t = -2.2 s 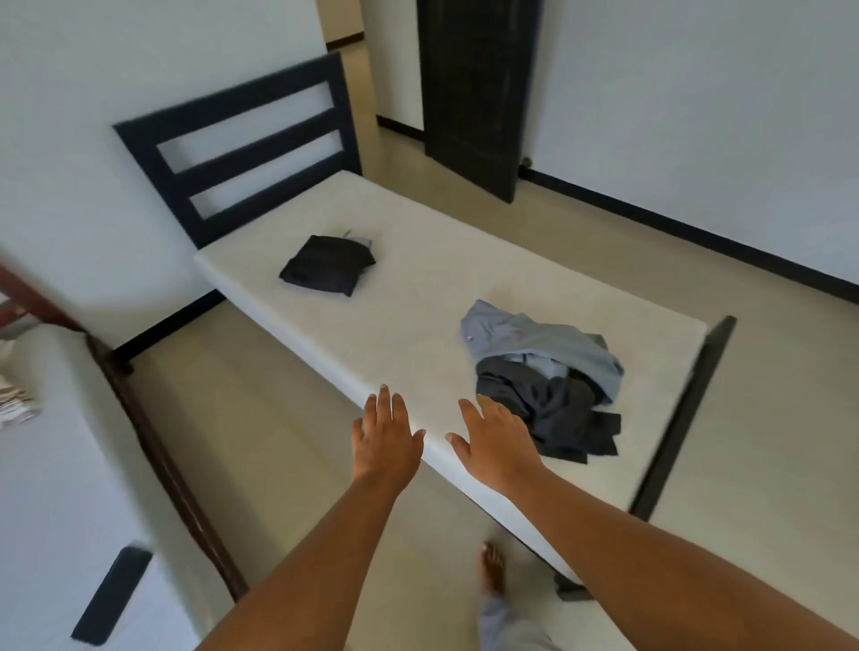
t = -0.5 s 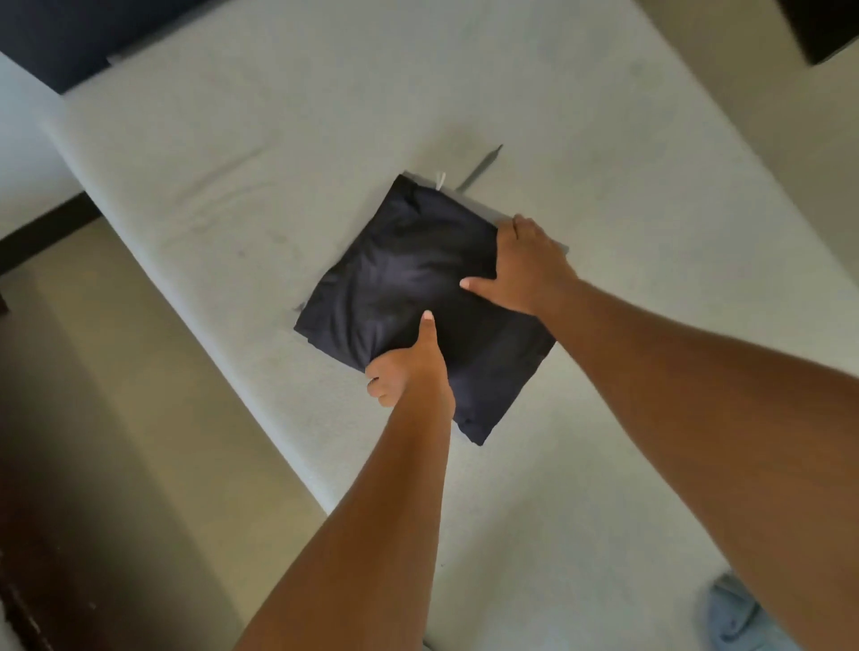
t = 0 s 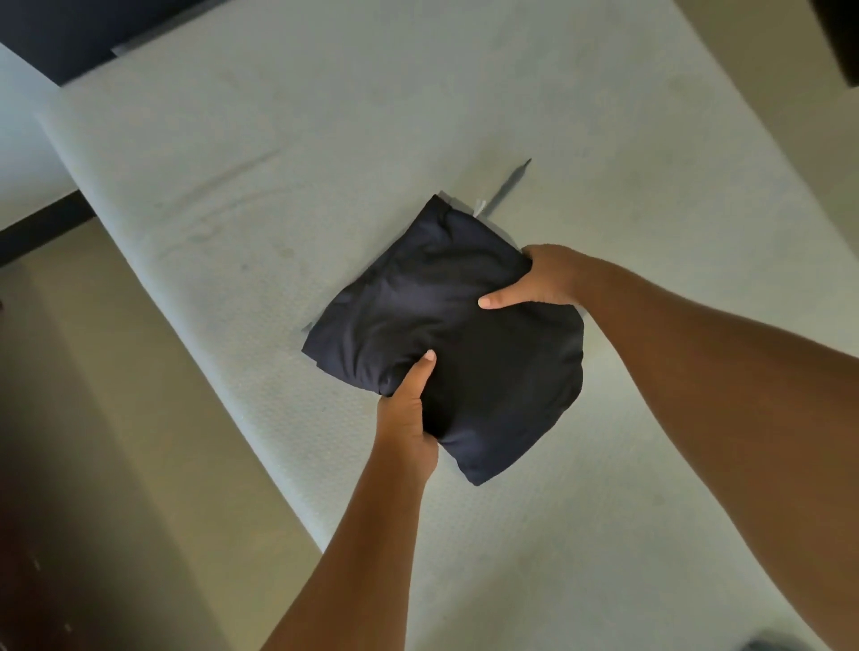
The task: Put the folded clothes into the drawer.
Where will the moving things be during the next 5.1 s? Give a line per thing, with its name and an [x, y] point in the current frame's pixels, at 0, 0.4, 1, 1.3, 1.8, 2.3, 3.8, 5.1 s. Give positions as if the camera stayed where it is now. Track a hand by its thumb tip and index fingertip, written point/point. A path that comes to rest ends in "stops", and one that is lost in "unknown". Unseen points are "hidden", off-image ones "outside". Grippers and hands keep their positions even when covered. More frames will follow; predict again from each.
stack of folded dark clothes: [450, 336] [466, 419] outside outside hidden hidden outside outside
left hand: [445, 353]/[424, 355] [436, 432]/[431, 413] outside unknown
right hand: [478, 306]/[513, 269] [521, 392]/[526, 370] outside unknown

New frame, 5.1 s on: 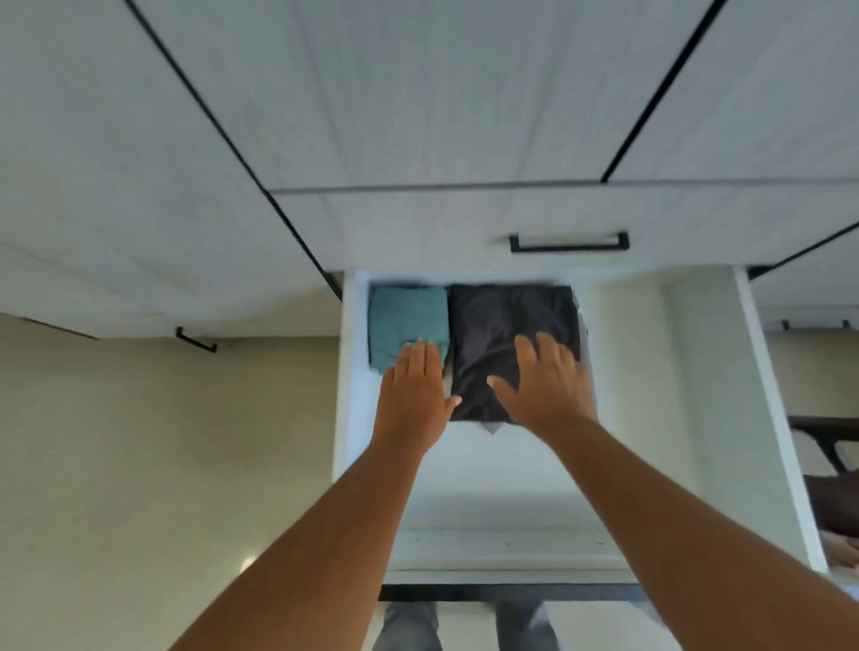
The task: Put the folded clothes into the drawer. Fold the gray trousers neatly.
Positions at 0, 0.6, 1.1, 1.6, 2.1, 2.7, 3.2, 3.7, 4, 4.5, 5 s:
left hand: [453, 401]/[421, 346] outside outside unknown
right hand: [489, 378]/[521, 337] outside/[44, 597] unknown

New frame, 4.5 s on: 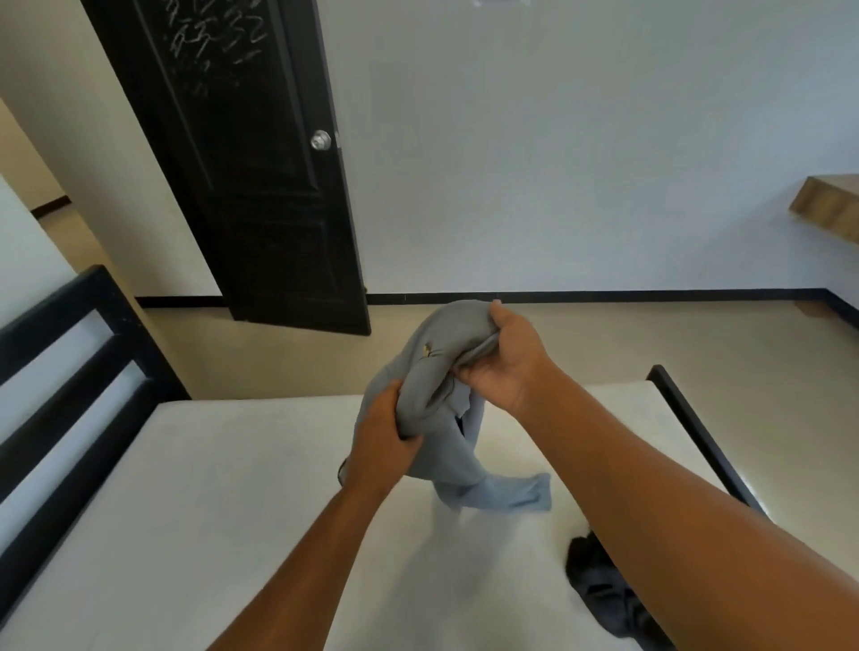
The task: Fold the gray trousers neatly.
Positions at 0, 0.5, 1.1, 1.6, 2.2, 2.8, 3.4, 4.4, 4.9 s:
gray trousers: [440, 396] [413, 430] [458, 407] [463, 311] [523, 260] [498, 259] [510, 281] [496, 285] [479, 285]
left hand: [440, 415]/[416, 388] [398, 320]/[404, 323] [450, 264]/[467, 250] [448, 134]/[450, 119] [407, 151]/[379, 161] [397, 74]/[373, 91] [418, 97]/[408, 98] [536, 116]/[519, 83] [520, 148]/[496, 114]
right hand: [488, 302]/[458, 324] [448, 332]/[447, 341] [493, 259]/[478, 276] [528, 327]/[539, 336] [600, 88]/[648, 121] [665, 160]/[705, 168] [645, 129]/[660, 120] [541, 96]/[523, 109] [559, 83]/[536, 100]

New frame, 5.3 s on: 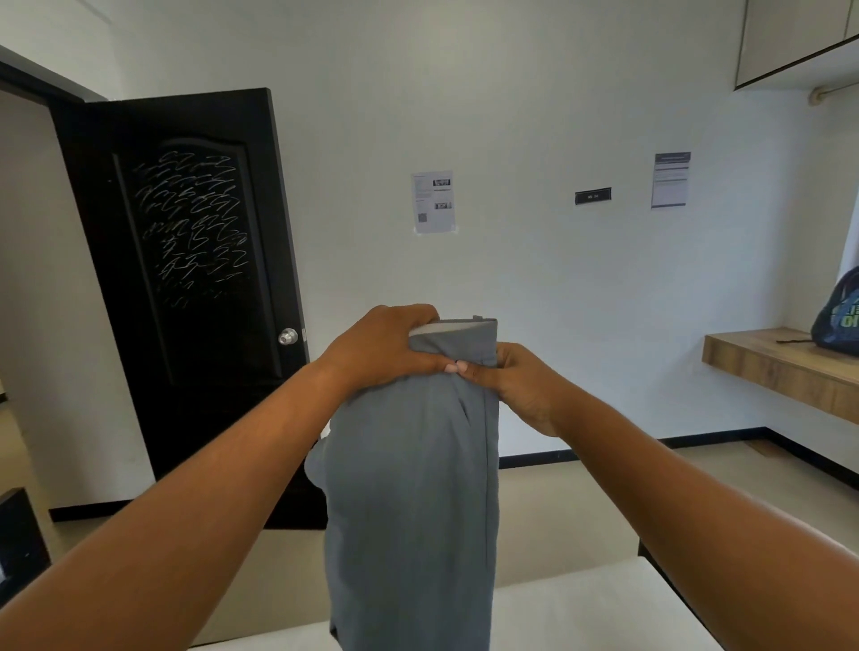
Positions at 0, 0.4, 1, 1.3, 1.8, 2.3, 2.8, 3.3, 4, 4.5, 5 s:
gray trousers: [412, 490] [427, 477] [447, 460] [437, 465] [436, 499] [400, 568] [416, 621] [377, 648] [391, 642] outside outside
left hand: [454, 368]/[436, 339] [402, 404]/[405, 362] [353, 346]/[374, 350] [348, 402]/[410, 429] [399, 423]/[413, 420] [350, 444]/[369, 445] [352, 575]/[364, 565] [316, 555]/[327, 556] [323, 596]/[319, 574] [333, 604]/[334, 586] [326, 621]/[310, 627]
right hand: [456, 360]/[449, 348] [455, 333]/[442, 337] [478, 315]/[460, 318] [482, 321]/[464, 324] [528, 350]/[478, 376] [461, 465]/[435, 461] [432, 507]/[425, 509] [444, 551]/[425, 566] [425, 554]/[413, 559] [413, 579]/[413, 586] [400, 604]/[406, 616]

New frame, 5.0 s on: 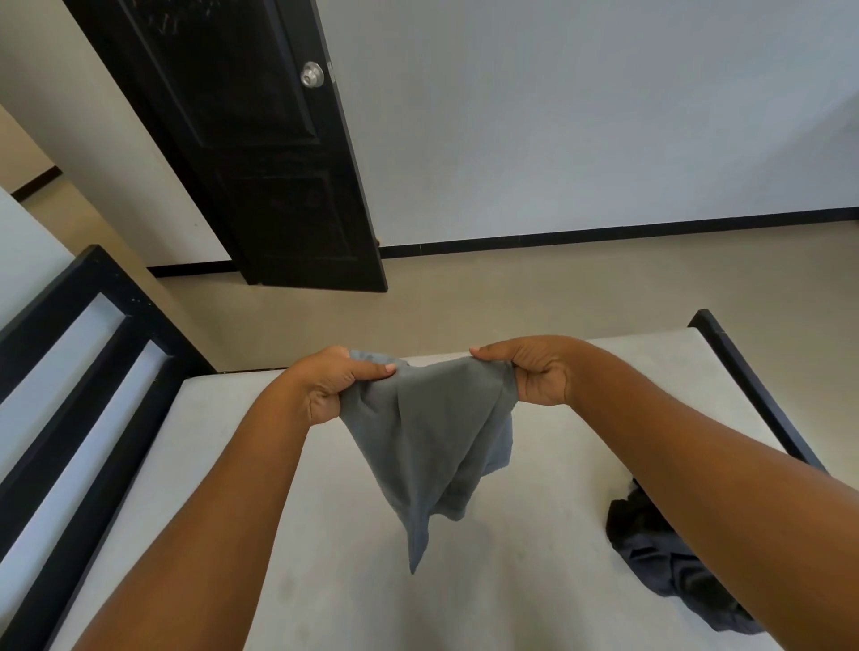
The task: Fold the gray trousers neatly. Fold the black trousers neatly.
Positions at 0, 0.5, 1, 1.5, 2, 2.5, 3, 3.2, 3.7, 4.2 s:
gray trousers: [432, 425] [426, 419] [420, 380] [440, 558] [443, 585] [435, 539] [444, 535] [447, 543] [446, 542] [426, 533]
left hand: [395, 368]/[381, 371] [390, 351]/[367, 355] [383, 356]/[375, 339] outside/[402, 635] outside [396, 531]/[386, 533] [428, 504]/[428, 484] [436, 521]/[432, 497] [428, 517]/[402, 524] [413, 526]/[390, 510]
right hand: [469, 359]/[473, 368] [452, 354]/[467, 367] [471, 337]/[470, 346] [484, 620]/[493, 632] outside/[486, 636] [477, 533]/[482, 539] [461, 510]/[465, 494] [453, 531]/[460, 507] [464, 537]/[495, 521] [481, 529]/[496, 508]

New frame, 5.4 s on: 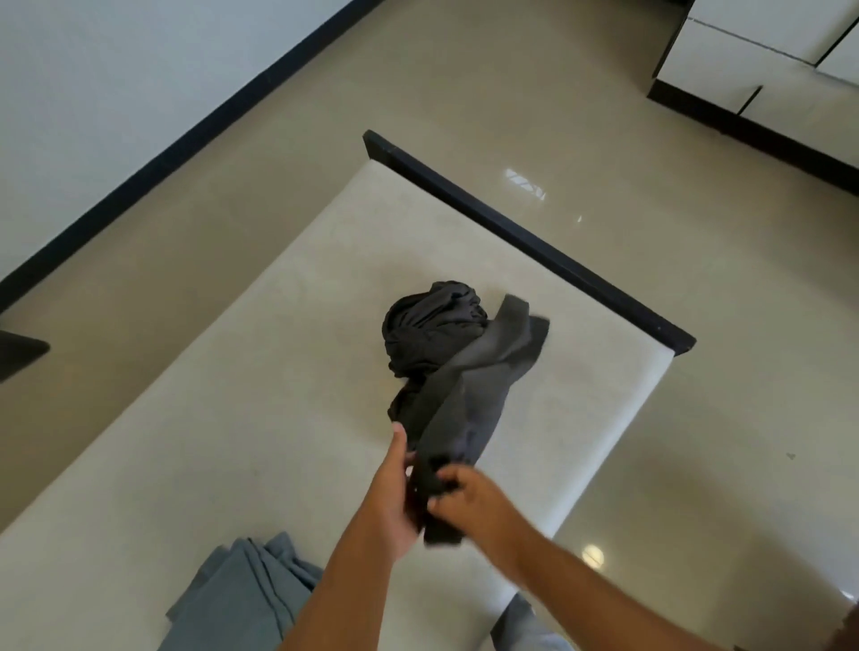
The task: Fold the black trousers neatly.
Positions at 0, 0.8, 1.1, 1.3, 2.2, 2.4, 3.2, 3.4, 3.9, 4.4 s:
black trousers: [459, 409] [369, 548] [218, 555] [206, 588] [189, 534] [160, 571] outside outside outside outside
left hand: [420, 435]/[450, 469] outside outside outside unknown
right hand: [425, 520]/[423, 502] [287, 556]/[294, 564] outside unknown

